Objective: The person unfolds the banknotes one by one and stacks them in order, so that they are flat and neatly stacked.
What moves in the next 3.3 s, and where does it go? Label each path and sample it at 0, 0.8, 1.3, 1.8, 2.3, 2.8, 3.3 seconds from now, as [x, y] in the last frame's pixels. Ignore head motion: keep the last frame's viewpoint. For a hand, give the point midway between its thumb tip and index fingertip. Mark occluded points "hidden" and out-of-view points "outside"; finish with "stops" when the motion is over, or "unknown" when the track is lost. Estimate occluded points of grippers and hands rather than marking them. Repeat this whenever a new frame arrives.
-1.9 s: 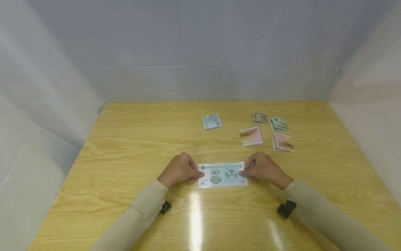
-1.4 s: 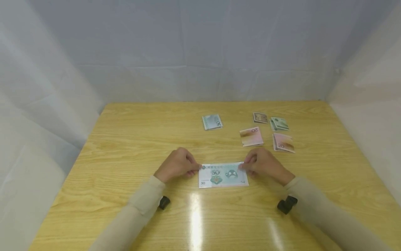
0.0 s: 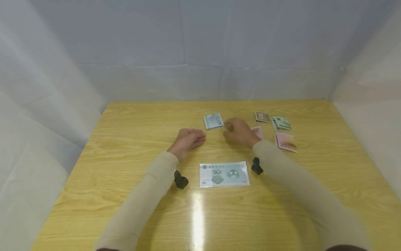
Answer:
teal 50 banknote: [213, 121] [213, 122] [214, 123] [215, 126] [216, 130] [216, 133] [215, 134]
right hand: [218, 129] [215, 131] [216, 134] [215, 137] [214, 140] [214, 143] [213, 145]

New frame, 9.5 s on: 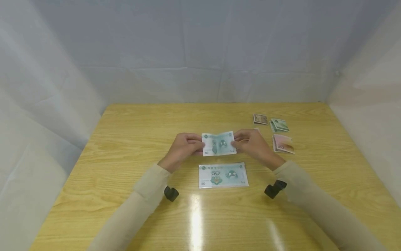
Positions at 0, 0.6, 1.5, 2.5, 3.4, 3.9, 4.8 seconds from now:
teal 50 banknote: [219, 144] [220, 147] [222, 152] [224, 165] [224, 174] stops
left hand: [199, 142] [197, 145] [195, 151] [198, 164] [198, 172] [197, 175] [197, 177]
right hand: [225, 141] [231, 143] [236, 150] [238, 163] [237, 170] stops

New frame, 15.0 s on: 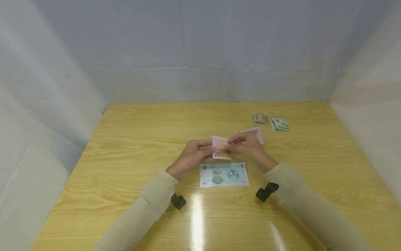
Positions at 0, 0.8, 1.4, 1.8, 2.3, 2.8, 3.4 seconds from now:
right hand: [221, 144] [215, 145] [211, 146] [210, 147] [209, 148] [214, 149] [225, 150]

